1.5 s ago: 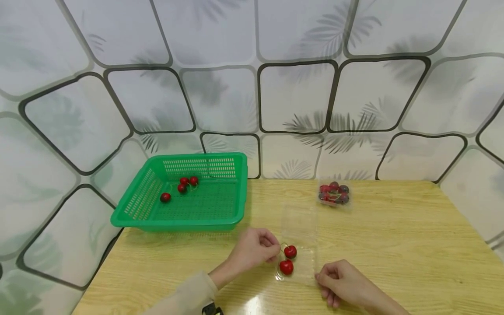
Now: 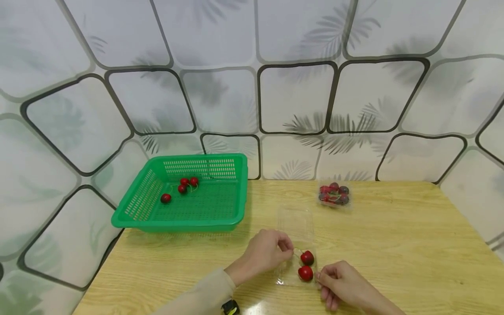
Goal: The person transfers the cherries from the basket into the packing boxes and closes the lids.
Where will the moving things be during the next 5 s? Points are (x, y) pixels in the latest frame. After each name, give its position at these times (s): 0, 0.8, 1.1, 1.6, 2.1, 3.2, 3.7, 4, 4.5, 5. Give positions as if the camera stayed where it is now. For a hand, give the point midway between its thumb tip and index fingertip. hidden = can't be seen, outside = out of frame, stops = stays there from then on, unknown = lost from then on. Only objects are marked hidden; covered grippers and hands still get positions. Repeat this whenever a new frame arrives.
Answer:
pair of red cherries: (189, 182) (189, 182) (189, 182) (189, 182) (189, 182) (189, 182) (189, 182) (189, 182) (191, 183) (188, 196)
left hand: (291, 253) (289, 244) (274, 224) (228, 199) (193, 189) (193, 194) (194, 193) (196, 192) (195, 194) (190, 189)

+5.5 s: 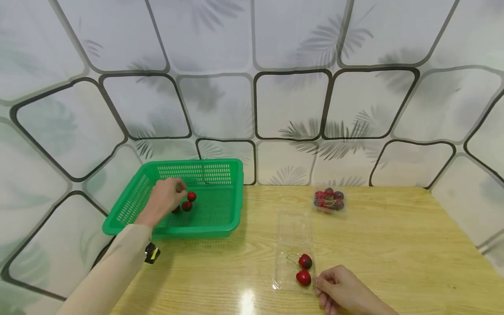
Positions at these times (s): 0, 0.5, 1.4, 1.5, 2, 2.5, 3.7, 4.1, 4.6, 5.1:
pair of red cherries: (189, 201) (193, 204) (207, 210) (209, 211) (216, 213) (222, 214) (266, 251) (280, 266) (286, 272) (287, 272)
left hand: (186, 190) (191, 193) (204, 201) (205, 202) (212, 205) (219, 206) (259, 241) (273, 254) (279, 262) (280, 255)

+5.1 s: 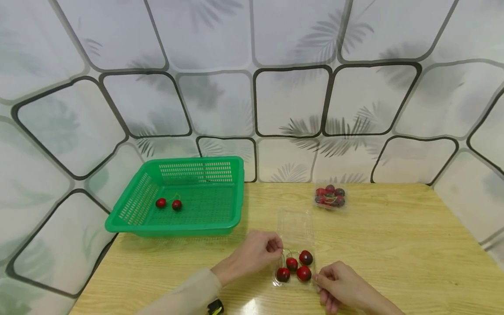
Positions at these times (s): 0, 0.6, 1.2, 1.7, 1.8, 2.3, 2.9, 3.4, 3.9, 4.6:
left hand: (280, 252) (286, 253) (290, 262) (291, 261) (289, 257) (274, 239) (245, 230) (219, 203) (208, 194) (190, 196)

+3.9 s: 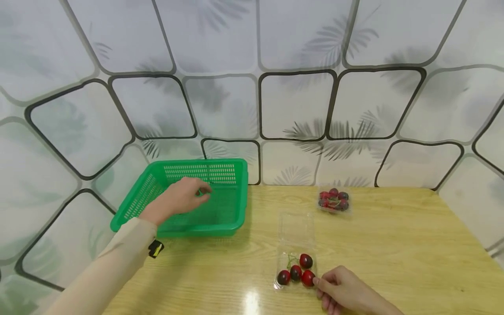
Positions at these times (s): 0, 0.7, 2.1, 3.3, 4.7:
pair of red cherries: (174, 205) (174, 205) (183, 210) (189, 208) (200, 210)
left hand: (212, 196) (194, 198) (190, 207) stops

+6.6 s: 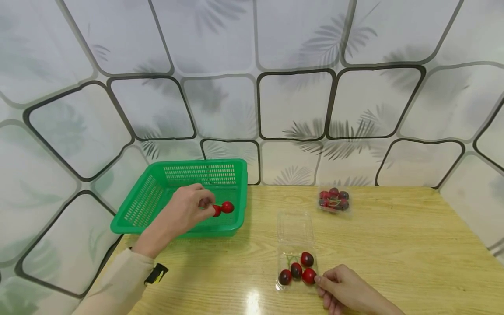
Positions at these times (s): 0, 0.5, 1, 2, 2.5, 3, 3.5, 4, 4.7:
pair of red cherries: (222, 209) (238, 214) (258, 223) (291, 254) (292, 258) (295, 256) (296, 255) (295, 254) (288, 256)
left hand: (212, 207) (228, 212) (249, 220) (283, 252) (288, 259) (294, 267) (297, 275) (298, 273) (278, 283)

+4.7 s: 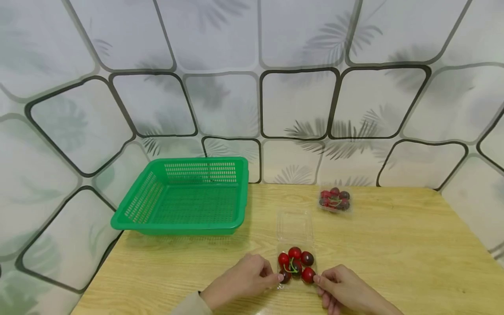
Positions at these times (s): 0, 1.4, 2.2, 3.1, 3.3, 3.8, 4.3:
right hand: (316, 287) (314, 211) (299, 212) (304, 201) (305, 199) (309, 203) (310, 216)

